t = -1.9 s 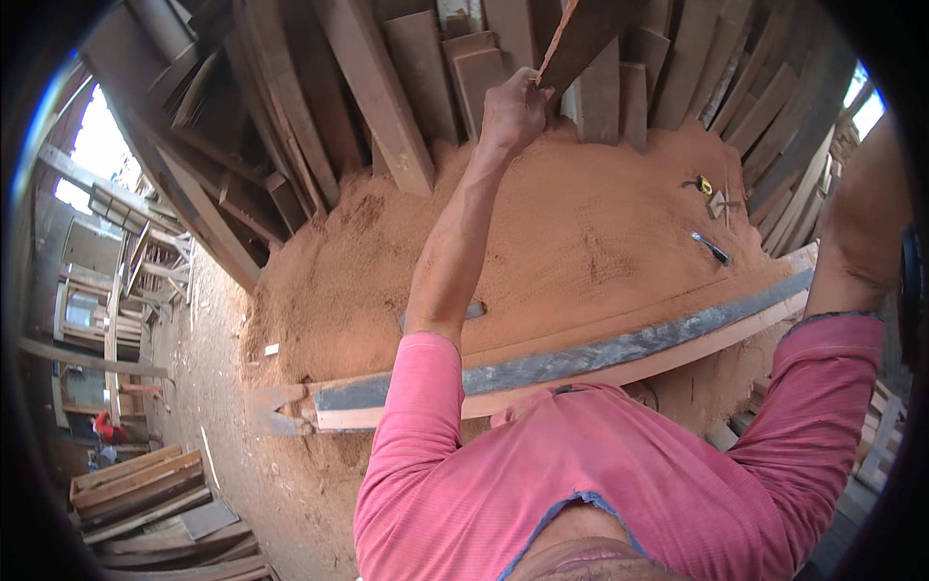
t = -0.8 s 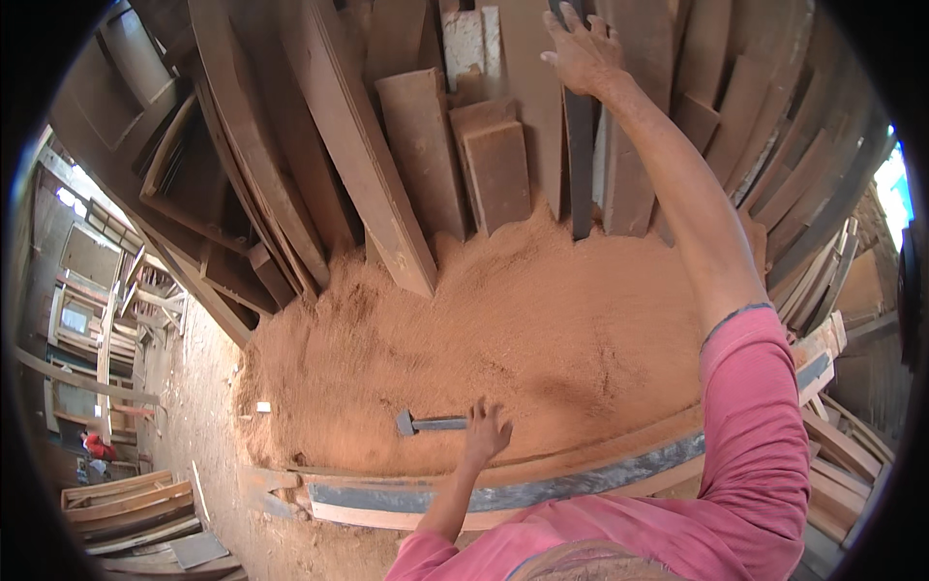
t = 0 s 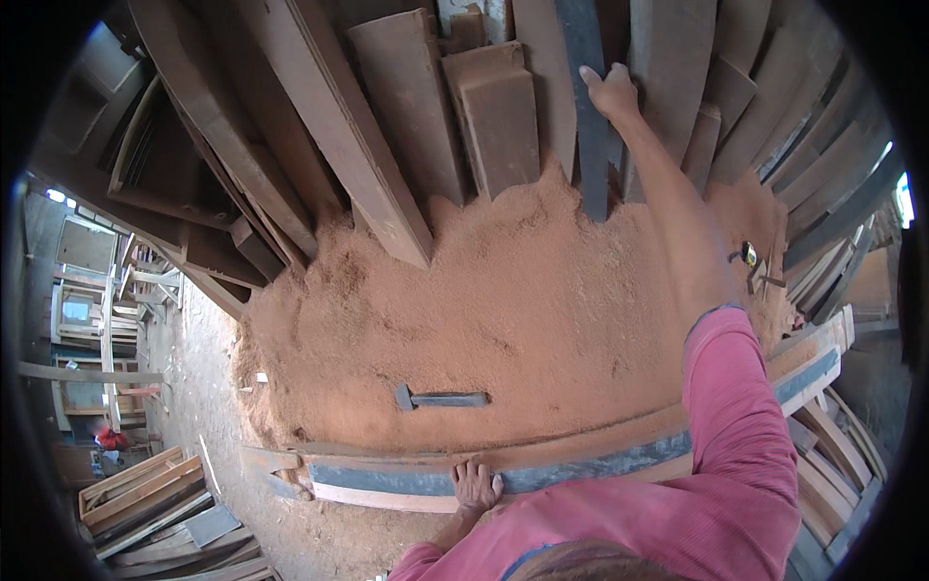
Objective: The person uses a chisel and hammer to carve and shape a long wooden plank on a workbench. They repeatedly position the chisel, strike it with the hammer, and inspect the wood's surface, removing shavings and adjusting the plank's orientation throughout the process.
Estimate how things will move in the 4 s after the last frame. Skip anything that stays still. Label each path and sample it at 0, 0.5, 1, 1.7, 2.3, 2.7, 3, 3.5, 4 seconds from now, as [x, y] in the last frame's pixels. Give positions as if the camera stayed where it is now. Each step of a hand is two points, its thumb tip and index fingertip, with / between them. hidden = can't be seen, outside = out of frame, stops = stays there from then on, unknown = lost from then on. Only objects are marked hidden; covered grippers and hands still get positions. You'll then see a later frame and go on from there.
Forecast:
thin dark wooden strip: [586, 65] [603, 74] [608, 80] [618, 200] stops
long reddish plank with a dark face: [581, 472] [581, 472] [581, 472] [581, 472] [589, 469] [553, 474] [549, 474] [602, 461] [643, 460]
left hand: [499, 478]/[484, 469] [500, 481]/[484, 472] [499, 482]/[484, 474] [502, 481]/[483, 459] [491, 484]/[484, 458] [496, 477]/[488, 453] [498, 481]/[490, 460] [489, 486]/[444, 492] [576, 450]/[526, 469]
right hand: [583, 66]/[616, 59] [606, 119]/[610, 121] [611, 78]/[619, 84] [612, 369]/[616, 365] [616, 462]/[626, 438] [624, 467]/[630, 435] [629, 456]/[632, 419] [665, 382]/[674, 362] [737, 337]/[743, 328]

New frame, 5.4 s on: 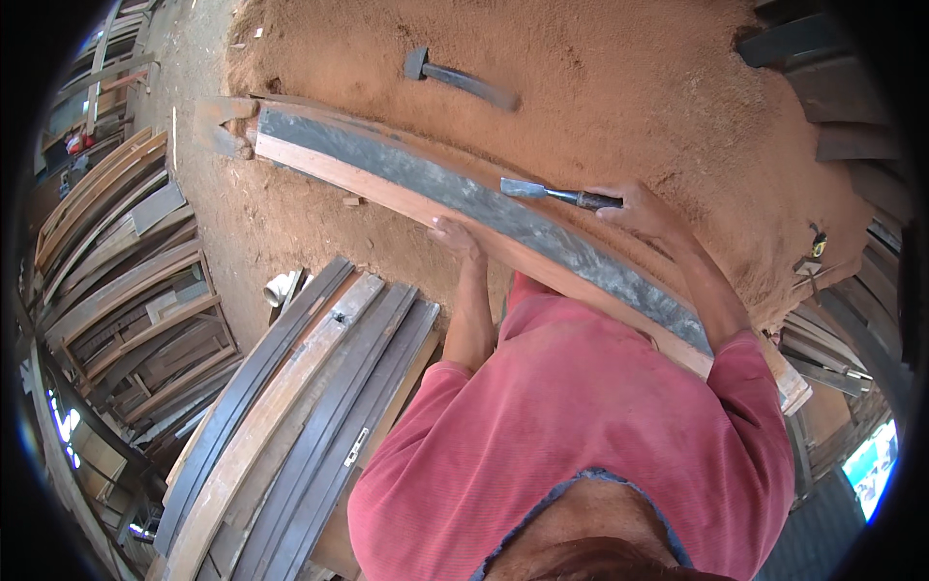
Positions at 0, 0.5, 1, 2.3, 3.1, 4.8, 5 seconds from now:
long reddish plank with a dark face: [523, 235] [525, 234] [525, 234] [525, 234] [543, 248] [533, 243] [537, 240]
dark-handled chisel: [563, 195] [554, 120] [526, 95] [528, 133] [537, 130] [556, 128] [554, 128]
dark square-headed hammer: [450, 77] [450, 77] [450, 77] [627, 96] [640, 262] [651, 267] [647, 269]
left hand: [433, 218]/[437, 223] [555, 155]/[521, 125] [558, 130]/[546, 116] [555, 125]/[544, 123] [559, 111]/[548, 114] [566, 137]/[557, 134] [561, 136]/[554, 127]
right hand: [603, 219]/[589, 191] [525, 103]/[526, 99] [487, 102]/[484, 84] [618, 110]/[620, 101] [620, 288]/[644, 260] [639, 285]/[659, 256] [618, 290]/[651, 266]

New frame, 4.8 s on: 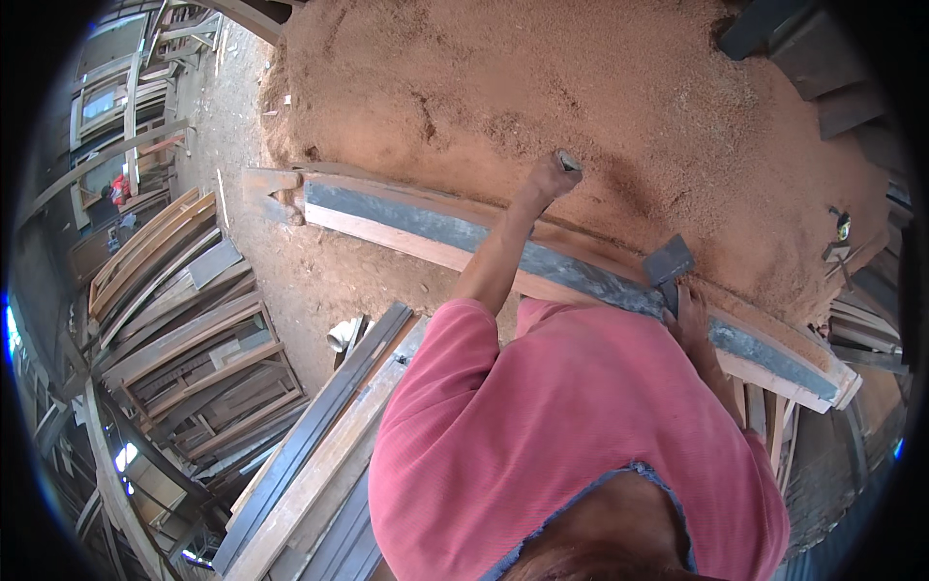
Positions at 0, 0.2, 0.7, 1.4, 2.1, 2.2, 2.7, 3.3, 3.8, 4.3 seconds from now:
long reddish plank with a dark face: [563, 277] [568, 274] [564, 272] [609, 278] [617, 279] [620, 275] [622, 279] [733, 346] stops
dark-handled chisel: [560, 174] [554, 173] [555, 191] [521, 171] [519, 162] [554, 176] [558, 126] [615, 249] [599, 234] hidden
dark square-headed hammer: [671, 286] [668, 287] [671, 293] [667, 273] [669, 272] [670, 264] [669, 272] [726, 350] [733, 402] [768, 371]
left hand: [576, 175]/[569, 173] [571, 175]/[564, 168] [574, 198]/[569, 185] [539, 143]/[535, 147] [535, 128]/[530, 136] [594, 167]/[586, 159] [576, 133]/[571, 115] [618, 268]/[620, 237] [601, 257]/[599, 222] [611, 249]/[608, 224]
right hand: [665, 305]/[681, 273] [647, 311]/[676, 283] [653, 314]/[679, 287] [652, 300]/[675, 273] [649, 298]/[675, 277] [650, 294]/[676, 271] [649, 296]/[675, 280] [706, 362]/[720, 347] [733, 399]/[726, 397] [766, 372]/[760, 369]

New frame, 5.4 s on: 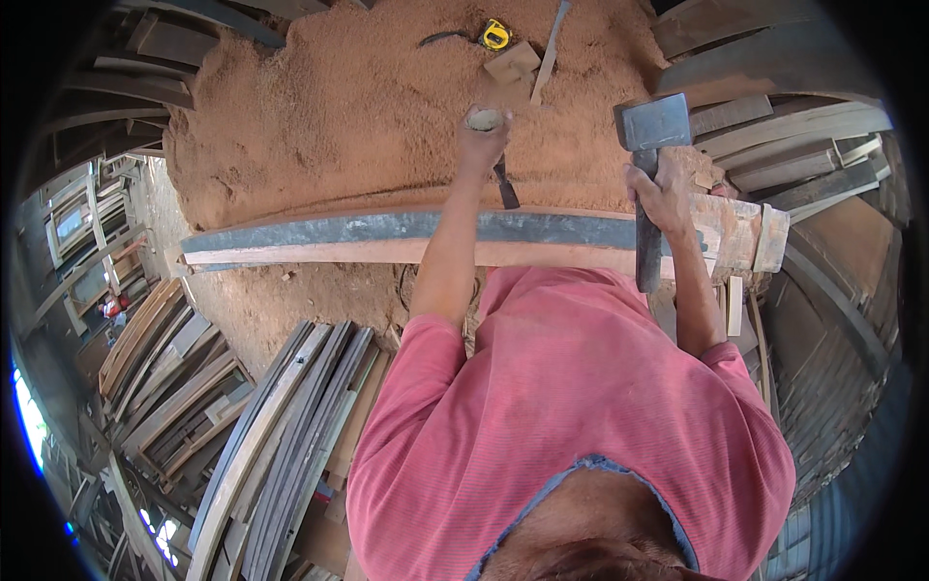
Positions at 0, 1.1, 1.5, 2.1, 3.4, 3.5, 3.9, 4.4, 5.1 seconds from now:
dark-handled chisel: [496, 160] [514, 161] [515, 162] [517, 170] [512, 157] [513, 156] [509, 156] [524, 171] [543, 163]
dark square-headed hammer: [649, 171] [592, 86] [587, 105] [492, 55] [498, 60] stops
left hand: [514, 115]/[500, 122] [537, 122]/[531, 128] [537, 125]/[531, 132] [534, 136]/[526, 137] [495, 190]/[489, 176] [500, 192]/[495, 178] [503, 205]/[505, 191] [500, 191]/[499, 175] [563, 144]/[555, 134]
right hand: [631, 167]/[638, 172] [563, 76]/[571, 75] [565, 111]/[569, 109] [486, 75]/[492, 65] [503, 122]/[512, 120] [503, 115]/[510, 115] [504, 131]/[510, 131] [524, 157]/[530, 155] [533, 117]/[534, 114]

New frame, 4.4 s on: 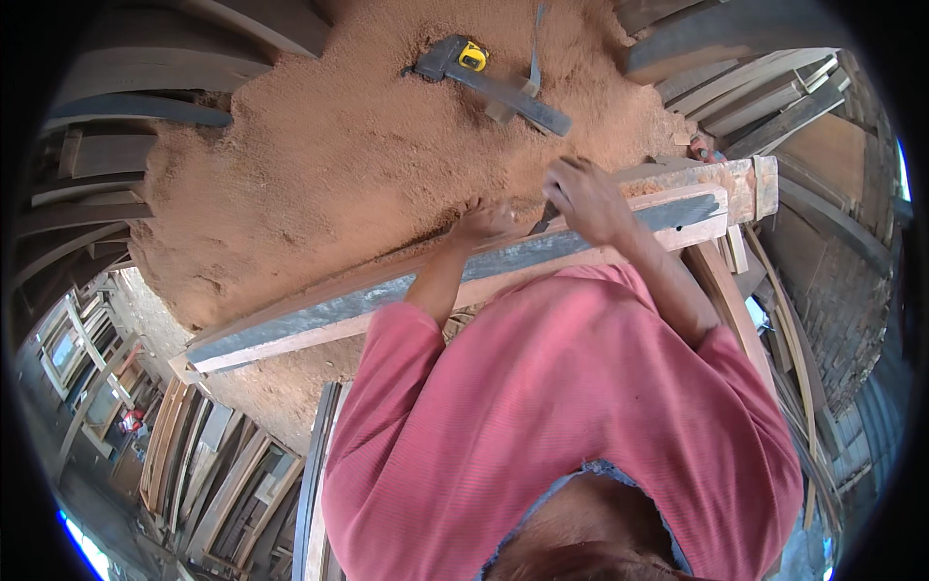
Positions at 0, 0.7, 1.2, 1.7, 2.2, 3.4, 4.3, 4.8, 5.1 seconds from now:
long reddish plank with a dark face: [457, 276] [457, 276] [457, 276] [457, 276] [457, 276] [457, 276] [457, 276] [457, 276] [432, 285]
dark-handled chisel: [553, 203] [549, 178] [561, 173] [574, 173] [594, 216] [598, 188] [638, 170] [409, 112] [409, 112]
left hand: [507, 214]/[500, 197] [564, 154]/[552, 145] [496, 226]/[475, 219] [538, 225]/[524, 204] [526, 219]/[523, 201] [520, 216]/[518, 208] [434, 169]/[413, 169] [403, 252]/[393, 288] [412, 243]/[384, 276]
right hand: [550, 189]/[555, 185] [531, 135]/[531, 131] [546, 135]/[546, 133] [567, 136]/[563, 130] [598, 204]/[599, 201] [593, 156]/[597, 158] [673, 164]/[661, 165] [569, 223]/[562, 195] [588, 234]/[584, 200]

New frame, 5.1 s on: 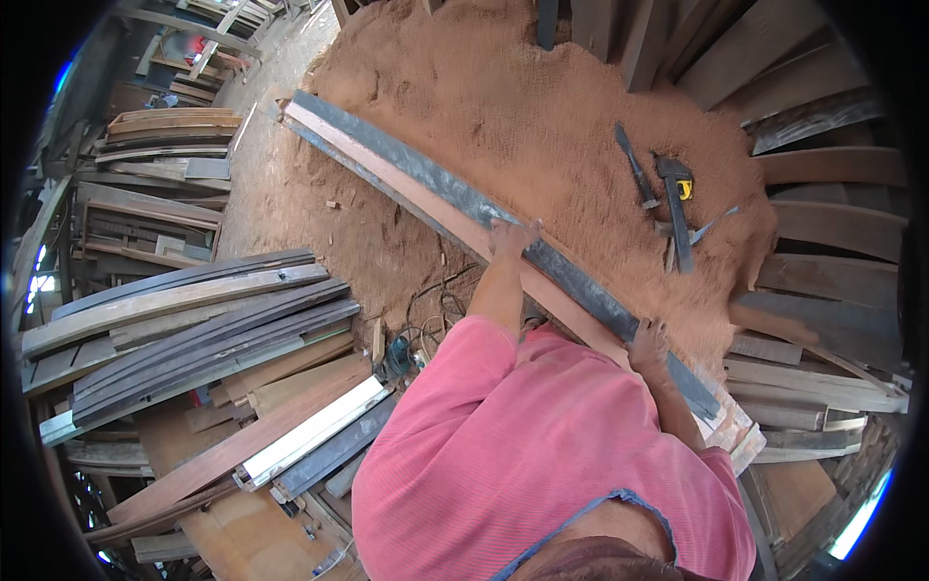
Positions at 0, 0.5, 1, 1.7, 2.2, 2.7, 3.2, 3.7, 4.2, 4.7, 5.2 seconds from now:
long reddish plank with a dark face: [523, 254] [519, 256] [510, 249] [505, 244] [505, 243] [505, 247] [527, 257] [547, 272] [568, 271] [551, 272] [552, 280]
left hand: [538, 224]/[491, 221] [524, 226]/[481, 229] [534, 229]/[492, 229] [527, 246]/[519, 239] [513, 267]/[513, 270] [511, 261]/[510, 268] [513, 239]/[515, 247] [500, 229]/[503, 248] [493, 227]/[498, 229] [484, 240]/[489, 242] [489, 206]/[495, 216]
right hand: [628, 347]/[648, 324] [626, 345]/[643, 326] [633, 347]/[646, 330] [628, 351]/[638, 339] [602, 363]/[631, 341] [601, 356]/[629, 335] [615, 316]/[632, 315] [612, 320]/[626, 323] [591, 345]/[604, 348] [590, 347]/[616, 336] [620, 330]/[633, 332]

